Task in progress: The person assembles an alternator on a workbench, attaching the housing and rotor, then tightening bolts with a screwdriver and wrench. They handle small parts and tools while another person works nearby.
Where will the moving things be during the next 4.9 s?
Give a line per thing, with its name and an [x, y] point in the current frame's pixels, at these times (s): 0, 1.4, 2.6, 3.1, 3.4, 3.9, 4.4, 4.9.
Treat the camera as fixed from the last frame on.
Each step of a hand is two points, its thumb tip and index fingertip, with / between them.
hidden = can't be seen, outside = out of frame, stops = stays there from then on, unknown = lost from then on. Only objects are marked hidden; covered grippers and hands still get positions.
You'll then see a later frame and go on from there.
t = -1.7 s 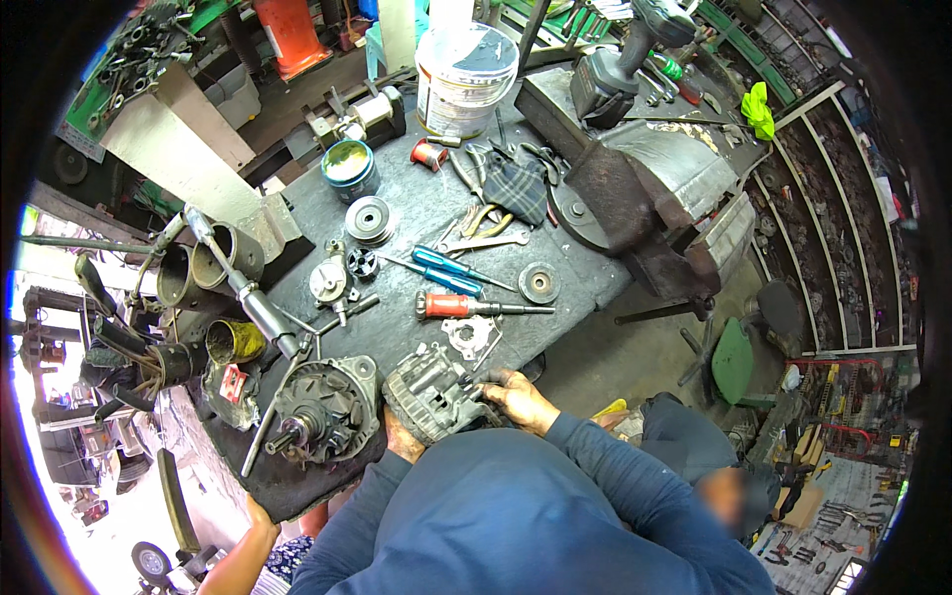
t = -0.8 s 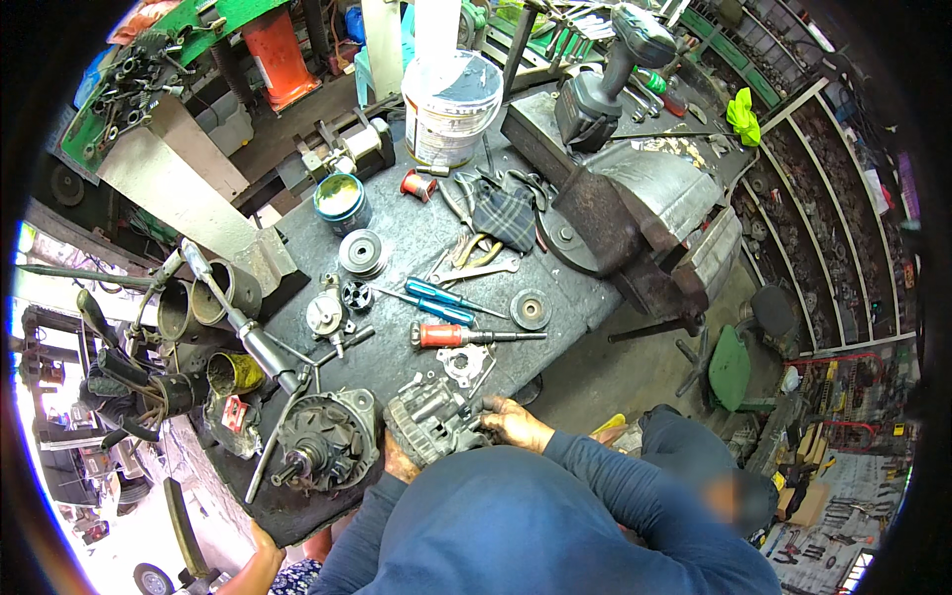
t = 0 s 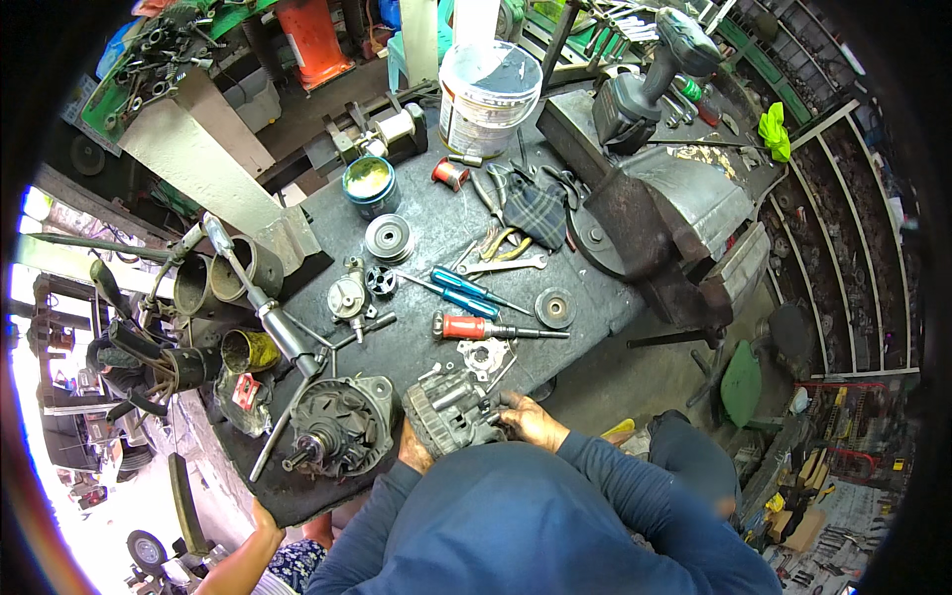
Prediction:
grey alternator rear housing: [454, 412] [443, 412] [438, 414] [433, 414] [427, 413] [419, 414] [433, 412] [430, 411]
left hand: [437, 394]/[452, 375] [459, 419]/[465, 393] [450, 421]/[454, 393] [454, 430]/[461, 402] [445, 434]/[451, 407] [435, 438]/[440, 412] [433, 438]/[435, 412] [448, 429]/[444, 404]
right hand: [494, 417]/[483, 408] [513, 391]/[516, 396] [490, 404]/[489, 402] [500, 407]/[499, 401] [494, 407]/[492, 406] [502, 409]/[500, 408] [490, 411]/[487, 410] [484, 407]/[479, 394]

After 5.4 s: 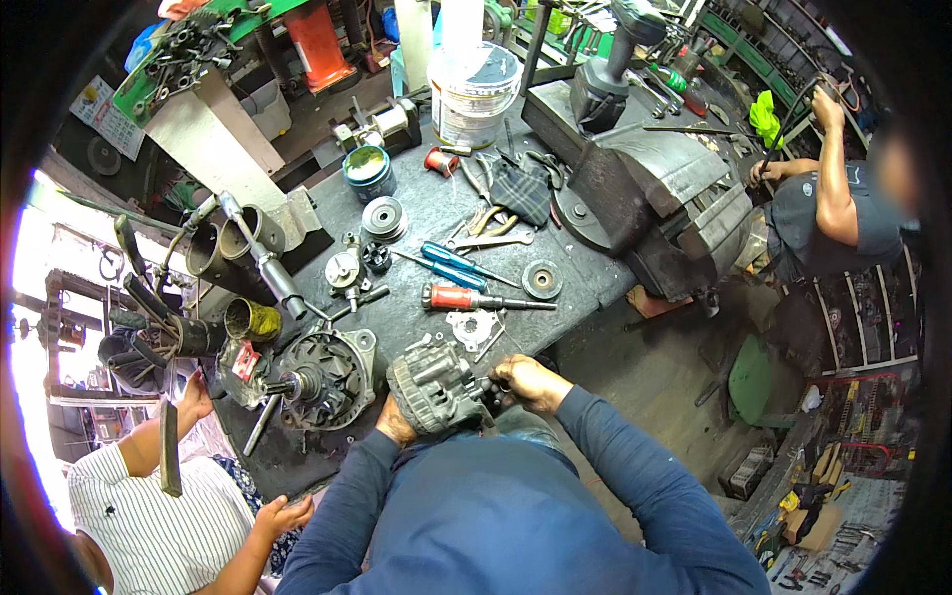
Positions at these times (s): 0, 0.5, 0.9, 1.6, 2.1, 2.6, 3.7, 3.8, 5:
grey alternator rear housing: [437, 387] [440, 392] [433, 380] [430, 381] [423, 378] [419, 380] [431, 387] [433, 392] [438, 415]
left hand: [456, 408]/[453, 385] [465, 399]/[465, 384] [435, 377]/[441, 376] [374, 393]/[387, 404] [322, 438]/[334, 451] [296, 482]/[311, 495] [461, 396]/[454, 365] [464, 398]/[456, 368] [467, 406]/[455, 381]
right hand: [491, 371]/[482, 382] [491, 384]/[488, 381] [478, 376]/[478, 365] [465, 377]/[470, 371] [464, 375]/[464, 358] [464, 370]/[463, 362] [474, 364]/[476, 361] [476, 368]/[478, 364] [478, 390]/[476, 375]

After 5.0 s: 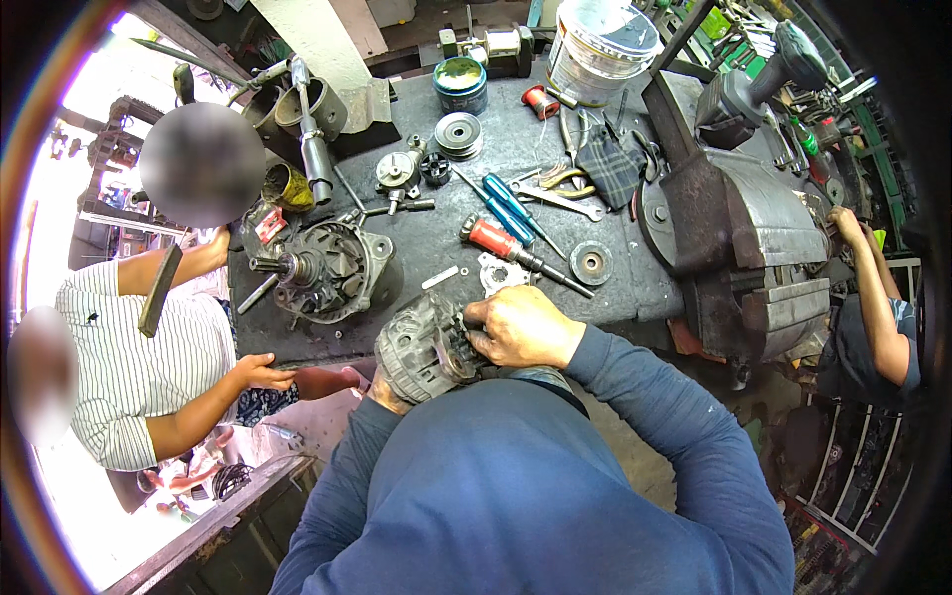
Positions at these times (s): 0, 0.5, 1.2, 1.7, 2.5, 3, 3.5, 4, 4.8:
grey alternator rear housing: [427, 348] [436, 350] [465, 321] [464, 313] [462, 311] [466, 311] [463, 314] [462, 318] [454, 328]
left hand: [460, 352]/[460, 322] [453, 344]/[451, 330] [467, 323]/[476, 307] [456, 311]/[464, 294] [454, 308]/[459, 287] [434, 299]/[459, 296] [438, 313]/[456, 296] [436, 313]/[464, 304] [441, 324]/[460, 306]
right hand: [476, 342]/[481, 326] [486, 342]/[488, 331] [519, 323]/[511, 323] [510, 314]/[510, 311] [518, 314]/[504, 303] [505, 306]/[509, 314] [506, 314]/[513, 312] stops

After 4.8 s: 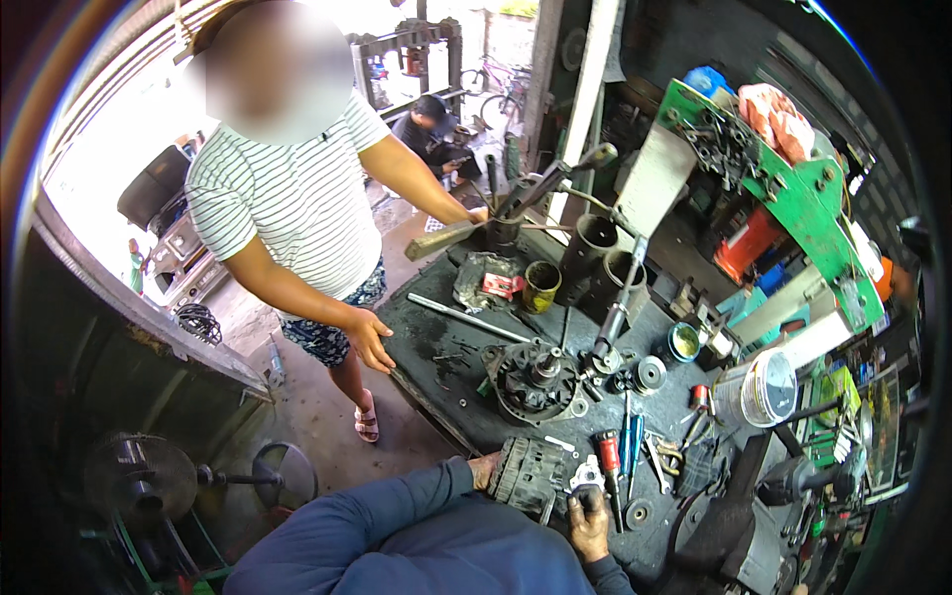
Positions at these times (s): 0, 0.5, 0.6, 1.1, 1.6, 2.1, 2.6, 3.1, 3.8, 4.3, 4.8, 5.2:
grey alternator rear housing: [531, 476] [518, 475] [518, 474] [514, 472] [511, 470] [510, 469] [527, 478] [537, 476] [528, 480] [525, 478] [523, 480] [516, 478]
left hand: [528, 466]/[545, 467] [520, 476]/[544, 473] [520, 476]/[545, 472] [517, 469]/[540, 468] [512, 484]/[536, 470] [511, 483]/[534, 469] unknown
right hand: [569, 500]/[573, 499] [555, 496]/[552, 500] [555, 495]/[551, 504] [553, 496]/[552, 501] [548, 496]/[549, 496] [549, 497]/[546, 498] [555, 503]/[559, 505] [566, 500]/[571, 503] [565, 512]/[560, 509] [569, 519]/[561, 501] [555, 502]/[556, 508] [545, 502]/[549, 506]

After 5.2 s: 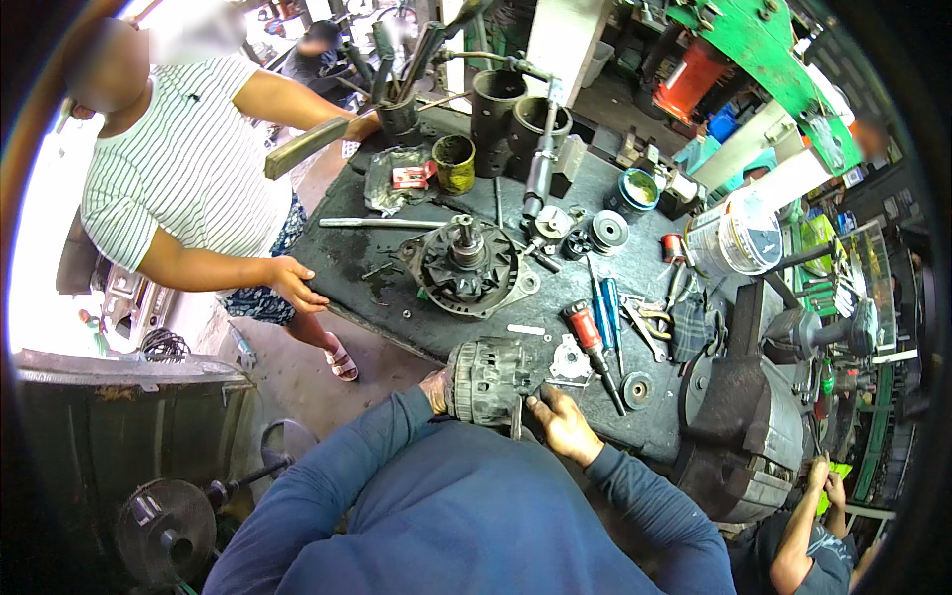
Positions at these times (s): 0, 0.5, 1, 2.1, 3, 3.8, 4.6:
grey alternator rear housing: [489, 382] [484, 384] [483, 382] [491, 382] [497, 384] [496, 380] [531, 363]
right hand: [529, 401]/[536, 404] [538, 408]/[539, 416] [533, 407]/[536, 412] [539, 401]/[543, 397] [543, 402]/[547, 399] [580, 392]/[577, 389] [607, 386]/[570, 350]

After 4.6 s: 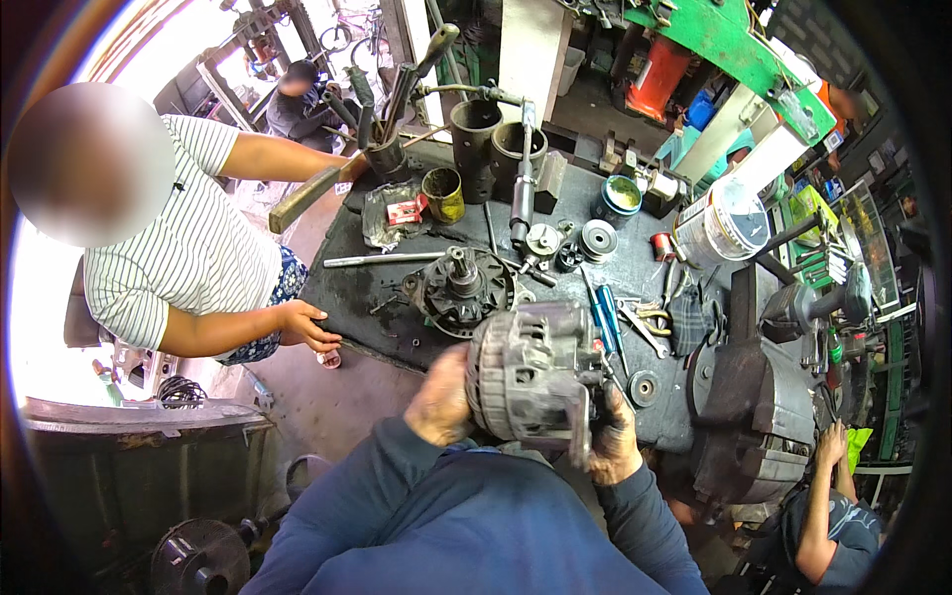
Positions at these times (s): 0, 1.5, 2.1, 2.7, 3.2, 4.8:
grey alternator rear housing: [535, 376] [462, 279] [456, 270] [458, 271] [458, 277] [467, 288]
left hand: [482, 341]/[513, 336] [434, 265]/[447, 243] [373, 264]/[402, 254] [394, 251]/[409, 244] [393, 260]/[408, 252] [432, 269]/[433, 259]
right hand: [608, 389]/[571, 359] [492, 304]/[534, 271] [472, 307]/[527, 281] [460, 303]/[524, 241] [461, 314]/[524, 251] [388, 349]/[391, 339]

